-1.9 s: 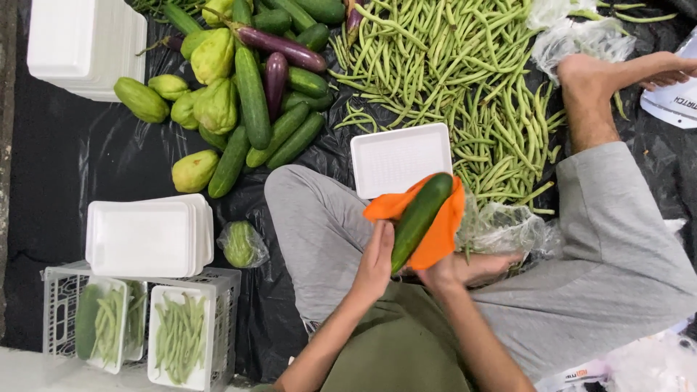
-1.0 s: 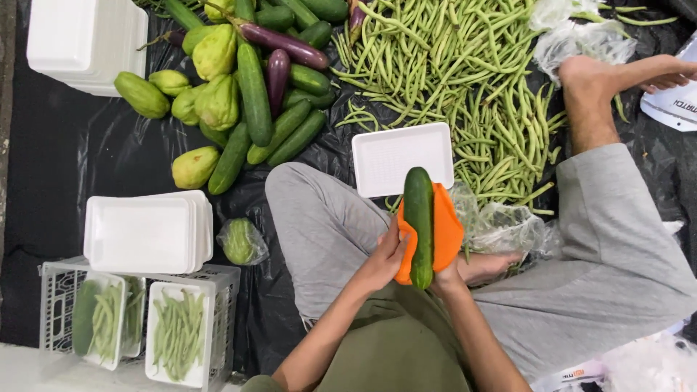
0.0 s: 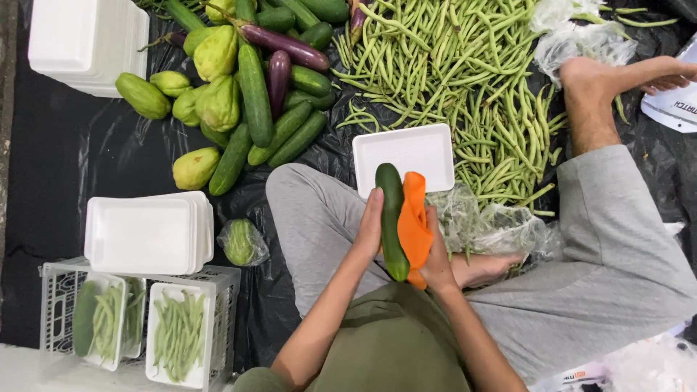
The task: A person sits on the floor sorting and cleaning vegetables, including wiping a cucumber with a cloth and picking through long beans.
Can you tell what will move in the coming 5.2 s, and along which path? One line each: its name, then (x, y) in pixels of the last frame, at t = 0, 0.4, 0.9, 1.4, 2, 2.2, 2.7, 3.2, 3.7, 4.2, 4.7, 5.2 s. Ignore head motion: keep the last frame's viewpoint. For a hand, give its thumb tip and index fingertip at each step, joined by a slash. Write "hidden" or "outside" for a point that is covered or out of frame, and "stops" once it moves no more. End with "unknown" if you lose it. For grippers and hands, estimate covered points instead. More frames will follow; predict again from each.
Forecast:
green cucumber: (392, 222) (378, 205) (393, 213) (379, 206) (395, 209) (390, 206) (382, 202) (429, 203) (413, 177) (419, 187) (437, 208) (420, 193)
orange cloth: (414, 226) (385, 245) (402, 195) (383, 219) (396, 205) (396, 188) (381, 251) (458, 196) (402, 199) (412, 226) (450, 220) (475, 223)
left hand: (383, 187)/(379, 184) (366, 170)/(387, 178) (371, 187)/(391, 191) (370, 178)/(394, 188) (374, 182)/(397, 192) (378, 183)/(396, 188) (366, 173)/(391, 170) (415, 219)/(414, 201) (388, 196)/(399, 184) (395, 194)/(398, 198) (414, 210)/(423, 204) (398, 200)/(409, 194)
right hand: (405, 232)/(411, 212) (380, 255)/(388, 235) (409, 181)/(412, 169) (371, 239)/(382, 223) (402, 190)/(405, 176) (404, 165)/(409, 163) (377, 252)/(397, 237) (474, 179)/(481, 178) (406, 208)/(405, 202) (431, 217)/(427, 203) (471, 197)/(454, 193) (478, 192)/(453, 192)

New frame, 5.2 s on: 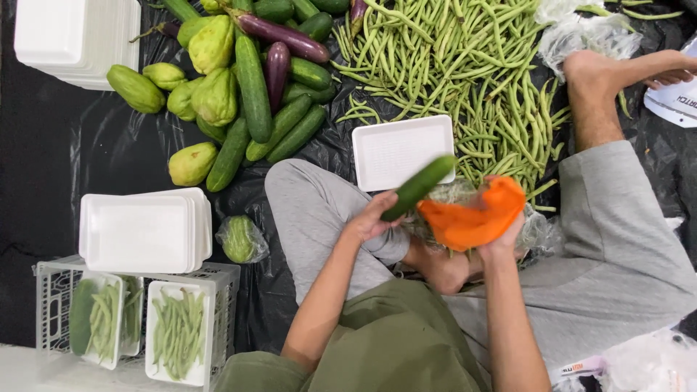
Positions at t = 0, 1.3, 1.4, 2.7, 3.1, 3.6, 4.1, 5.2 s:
green cucumber: (418, 187) (427, 198) (422, 194) (376, 172) (369, 166) (373, 169) (375, 169) (414, 167)
orange cloth: (474, 219) (424, 244) (424, 244) (369, 179) (366, 199) (394, 180) (372, 200) (462, 179)
left hand: (396, 195)/(407, 189) (393, 190)/(388, 202) (401, 202)/(391, 200) (361, 164)/(377, 167) (353, 158)/(379, 166) (358, 160)/(381, 168) (364, 156)/(374, 149) (362, 160)/(393, 177)
right hand: (477, 187)/(452, 187) (443, 187)/(448, 187) (436, 179)/(441, 181) (392, 179)/(383, 167) (377, 213)/(379, 197) (393, 148)/(394, 159) (376, 204)/(379, 184) (458, 158)/(460, 150)

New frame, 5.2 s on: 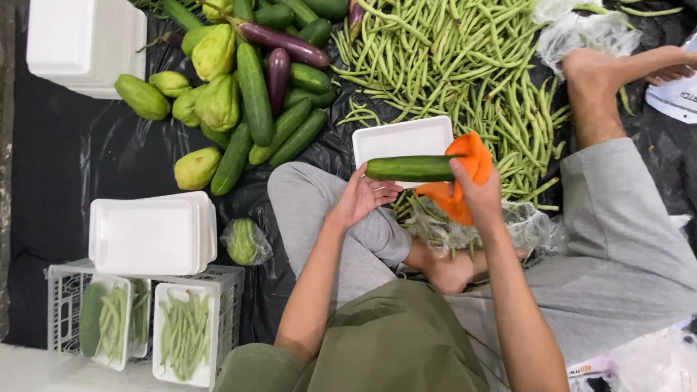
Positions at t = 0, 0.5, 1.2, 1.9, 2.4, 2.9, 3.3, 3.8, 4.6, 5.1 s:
green cucumber: (414, 169) (402, 175) (390, 167) (379, 174) (380, 177) (382, 191) (370, 173) stops
orange cloth: (462, 180) (438, 143) (389, 180) (399, 215) (384, 179) (404, 170) (382, 185) (394, 180) (396, 227) (398, 242)
left hand: (362, 163)/(394, 179) (380, 171)/(395, 182) (370, 165)/(384, 168) (370, 168)/(384, 169) (362, 164)/(377, 155) (377, 174)/(382, 163) (366, 153)/(382, 151) (363, 165)/(379, 174) (362, 159)/(367, 153) (353, 162)/(376, 160)
right hand: (457, 159)/(459, 150) (423, 143)/(431, 132) (387, 192)/(382, 176) (384, 229)/(385, 210) (364, 184)/(382, 177) (389, 174)/(403, 157) (374, 197)/(371, 170) (385, 178)/(394, 152) (369, 243)/(376, 248) (419, 275)/(412, 212)

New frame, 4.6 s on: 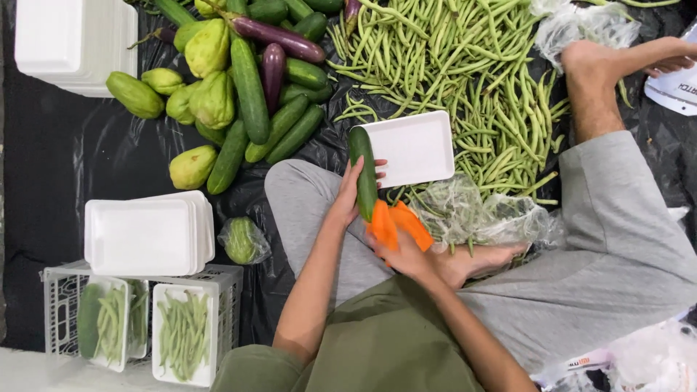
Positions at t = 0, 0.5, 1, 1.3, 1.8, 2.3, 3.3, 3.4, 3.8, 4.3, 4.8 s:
green cucumber: (364, 174) (369, 175) (397, 171) (398, 150) (402, 134) (391, 137) (389, 136) (387, 131) (383, 131) (400, 166) (339, 174)
orange cloth: (395, 225) (397, 241) stops
white foam tray: (403, 149) (403, 149) (403, 149) (403, 149) (404, 149) (390, 159) (386, 163) (386, 157) (381, 155) (400, 194) (350, 197)
left hand: (359, 157)/(365, 150) (351, 160)/(374, 157) (370, 164)/(381, 148) (363, 154)/(377, 145) (357, 151)/(379, 147) (364, 145)/(341, 134) (350, 129)/(342, 137) (346, 128)/(341, 136) (337, 123)/(335, 138) (371, 159)/(370, 149) (308, 186)/(300, 179)
right hand: (368, 242)/(375, 247) (419, 273)/(411, 209) (393, 205)/(411, 175) (414, 169)/(413, 138) (422, 139)/(442, 116) (423, 149)/(429, 157) (413, 146)/(417, 138) (415, 138)/(416, 129) (402, 140)/(407, 126) (435, 177)/(430, 159) (381, 145)/(370, 138)

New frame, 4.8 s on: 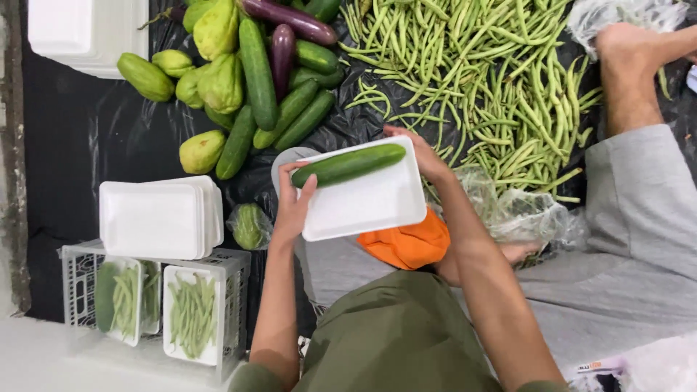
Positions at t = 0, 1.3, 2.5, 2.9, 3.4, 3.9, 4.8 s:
green cucumber: (348, 166) (380, 118) (398, 131) stops
white foam tray: (359, 189) (383, 137) (399, 139) stops
left hand: (317, 177)/(309, 169) (364, 117)/(351, 112) (383, 133)/(378, 135) (393, 142)/(382, 158) (393, 139)/(383, 156) (388, 141)/(384, 148) (387, 140)/(384, 146)
right hand: (395, 135)/(384, 128) (454, 173)/(450, 157) (504, 162)/(503, 159) (490, 135)/(521, 115) (470, 129)/(524, 96) (420, 65)/(470, 28) (419, 76)/(450, 42)

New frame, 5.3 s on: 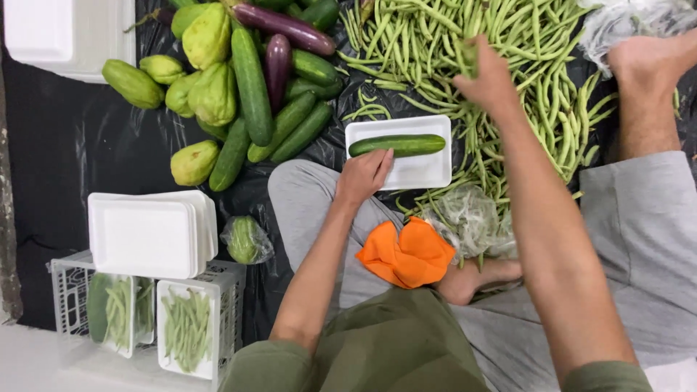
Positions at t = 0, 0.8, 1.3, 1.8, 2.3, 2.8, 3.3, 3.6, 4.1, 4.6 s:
handful of green beans: (473, 52) (545, 164) hidden hidden hidden hidden hidden hidden hidden hidden
right hand: (460, 82)/(465, 47) (536, 165)/(555, 146) (536, 161)/(589, 138) (471, 162)/(520, 138) (488, 157)/(521, 127) (540, 144)/(570, 131) (527, 170)/(559, 139) (475, 144)/(481, 129) (543, 120)/(552, 108) (474, 154)/(532, 133)

